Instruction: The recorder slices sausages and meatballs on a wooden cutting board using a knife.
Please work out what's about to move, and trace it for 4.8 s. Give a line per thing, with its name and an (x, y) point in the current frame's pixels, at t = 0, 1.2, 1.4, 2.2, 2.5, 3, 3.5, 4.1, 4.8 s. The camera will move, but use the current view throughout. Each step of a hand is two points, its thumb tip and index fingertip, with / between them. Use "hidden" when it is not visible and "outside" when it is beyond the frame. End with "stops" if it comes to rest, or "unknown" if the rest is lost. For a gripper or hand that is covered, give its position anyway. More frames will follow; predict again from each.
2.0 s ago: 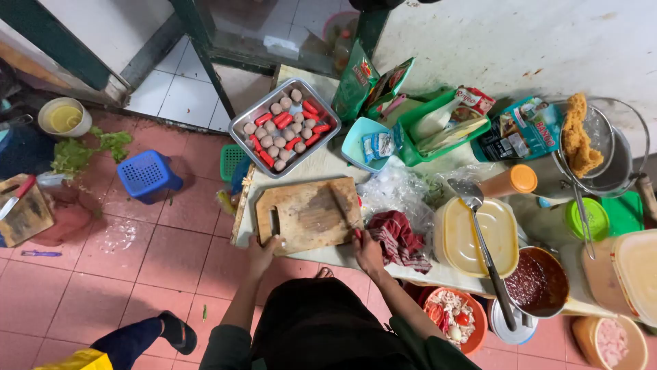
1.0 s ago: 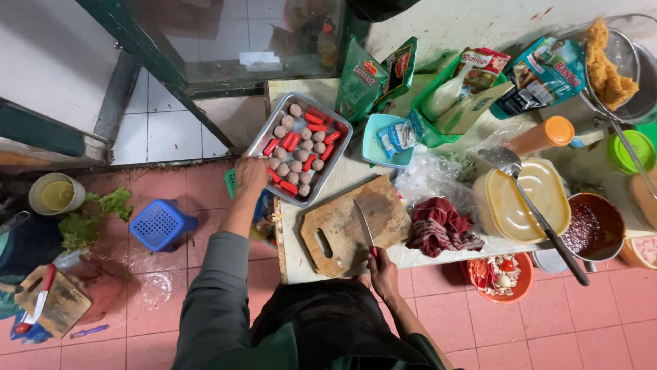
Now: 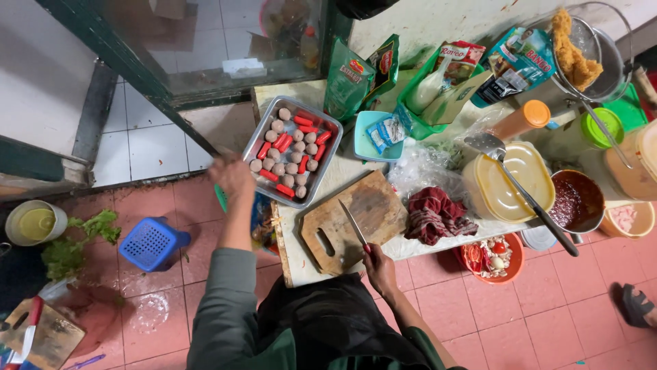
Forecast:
red-handled kitchen knife: (356, 229) (419, 218) (405, 218) (388, 229) (384, 228) (385, 228) (380, 228) (384, 232) (385, 233)
short red sausage: (284, 190) (304, 193) (356, 216) (364, 215) (363, 215) (361, 218) (364, 221) stops
left hand: (242, 165)/(238, 161) (305, 198)/(302, 191) (357, 219)/(351, 208) (367, 215)/(361, 215) (367, 217)/(361, 217) (365, 221)/(360, 219) stops
right hand: (363, 250)/(366, 243) (411, 237)/(412, 241) (417, 238)/(417, 236) (402, 252)/(391, 224) (397, 246)/(385, 221) (404, 254)/(393, 228) (394, 243)/(380, 219) (407, 256)/(391, 231) (406, 255)/(393, 231)

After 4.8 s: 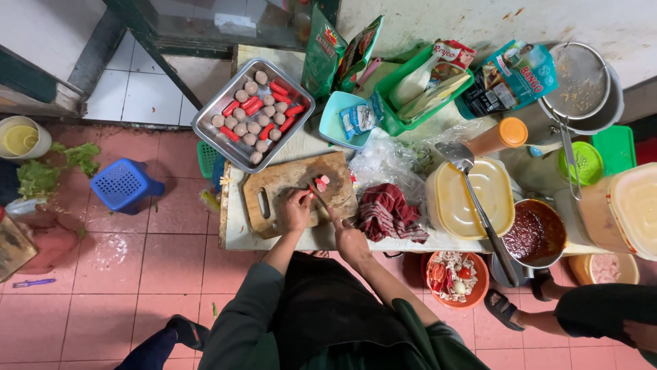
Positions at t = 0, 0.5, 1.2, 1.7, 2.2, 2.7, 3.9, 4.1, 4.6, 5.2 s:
short red sausage: (229, 134) (229, 134) (230, 131) (316, 190) (312, 192) (311, 190) (310, 195) stops
left hand: (310, 194)/(308, 191) (308, 192)/(306, 190) (237, 139)/(236, 134) (323, 195)/(313, 187) (316, 191)/(311, 190) (315, 194)/(310, 192) (313, 197)/(309, 197) (314, 197)/(310, 197) (310, 202)/(307, 198) (314, 197)/(310, 196)
right hand: (342, 232)/(334, 205) (341, 231)/(335, 207) (344, 217)/(339, 194) (343, 224)/(339, 198) (338, 227)/(333, 199) (336, 224)/(328, 195) (339, 235)/(333, 209) (337, 235)/(332, 206) (339, 236)/(333, 210) (332, 227)/(328, 201)

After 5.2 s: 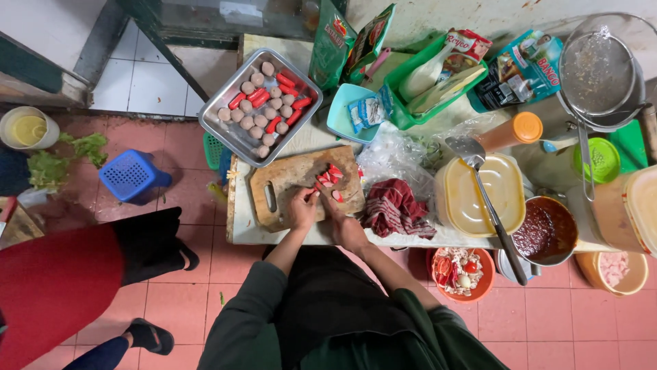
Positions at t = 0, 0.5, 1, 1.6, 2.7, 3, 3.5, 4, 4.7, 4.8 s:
short red sausage: (273, 124) (271, 127) (270, 118) (313, 186) (314, 195) (312, 189) (312, 195) (313, 197) (312, 190) hidden
left hand: (319, 193)/(315, 192) (273, 144)/(270, 132) (271, 123)/(270, 119) (317, 187)/(312, 184) (317, 191)/(313, 188) (316, 194)/(311, 187) (316, 192)/(312, 191) (314, 194)/(311, 191) (307, 191)/(307, 185) (298, 176)/(302, 164)

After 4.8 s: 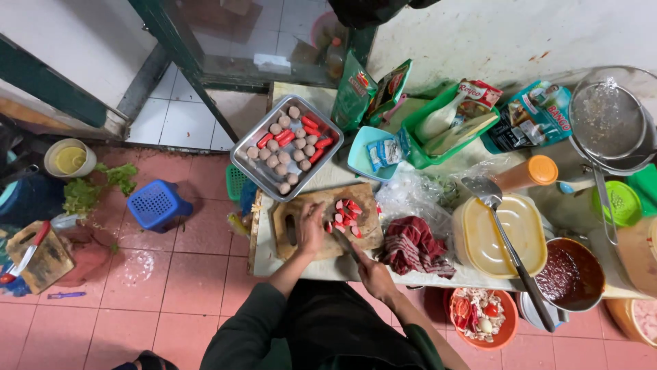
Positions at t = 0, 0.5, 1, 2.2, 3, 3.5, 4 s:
red-handled kitchen knife: (347, 245) (338, 237) (336, 234) (344, 238) (343, 240) (345, 245) (348, 250)
short red sausage: (286, 140) (289, 135) (286, 140) (331, 224) (331, 230) (329, 231) (329, 236)
left hand: (318, 214)/(323, 202) (286, 137)/(285, 131) (288, 147)/(288, 133) (334, 229)/(329, 226) (334, 233)/(329, 225) stops
right hand: (359, 266)/(355, 241) (348, 257)/(345, 231) (347, 257)/(343, 230) (353, 257)/(345, 230) (353, 256)/(344, 230) (362, 269)/(350, 240) (361, 270)/(355, 244)

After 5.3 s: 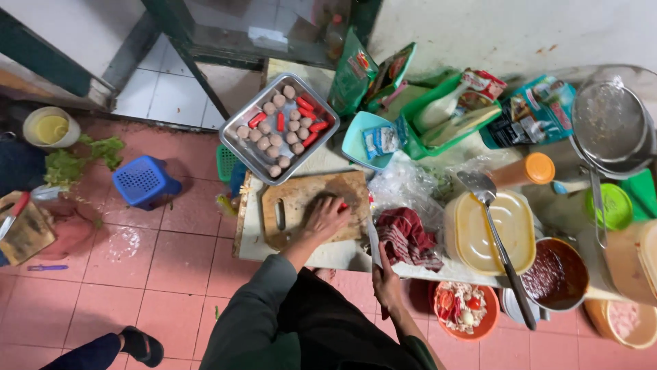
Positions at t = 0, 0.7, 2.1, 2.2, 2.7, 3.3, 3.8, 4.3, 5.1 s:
red-handled kitchen knife: (375, 244) (319, 198) (345, 208) (345, 207) (332, 201) (327, 199) stops
short red sausage: (257, 120) (257, 120) (257, 120) (257, 120) (282, 149) (315, 186) stops
pile of red sausage slices: (338, 208) (247, 171) (243, 138) stops
left hand: (348, 218)/(349, 203) (260, 176)/(260, 169) (302, 207)/(304, 203) (290, 188)/(292, 184) (252, 126)/(252, 125) (317, 198)/(313, 185) (316, 190)/(312, 189) stops
right hand: (374, 265)/(381, 240) (321, 219)/(327, 192) (342, 228)/(353, 205) (341, 227)/(352, 205) (331, 220)/(338, 197) (329, 223)/(334, 200) (336, 229)/(331, 201) (334, 224)/(332, 197) (332, 222)/(326, 195)

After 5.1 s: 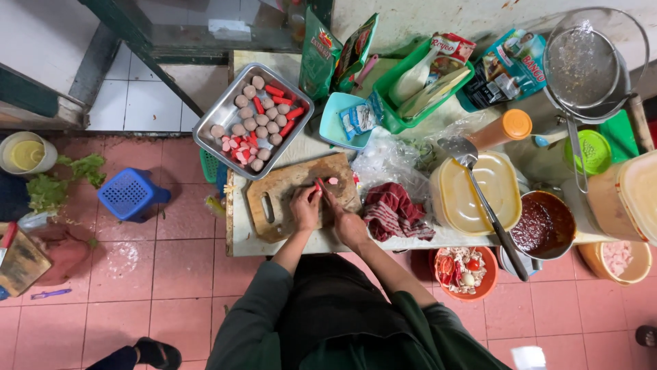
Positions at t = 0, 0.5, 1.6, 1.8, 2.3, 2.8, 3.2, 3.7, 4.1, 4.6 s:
red-handled kitchen knife: (328, 198) (328, 202) (326, 207) (334, 215) (364, 210) (357, 203) (354, 199) (347, 184) (346, 190) (341, 191)
short red sausage: (258, 105) (258, 105) (258, 105) (258, 105) (258, 105) (258, 105) (258, 105) (258, 105) (262, 85) (324, 169)
left hand: (319, 194)/(315, 189) (318, 193)/(315, 191) (317, 195)/(313, 194) (317, 196)/(314, 194) (339, 198)/(344, 188) (274, 150)/(268, 145) (329, 213)/(329, 207) (266, 112)/(263, 104) (265, 102)/(261, 97) (329, 183)/(322, 175)
right hand: (340, 222)/(332, 194) (345, 228)/(335, 201) (340, 228)/(331, 202) (348, 234)/(342, 210) (368, 231)/(370, 207) (361, 223)/(363, 199) (358, 221)/(361, 196) (349, 203)/(353, 180) (351, 211)/(353, 187) (350, 214)/(345, 190)

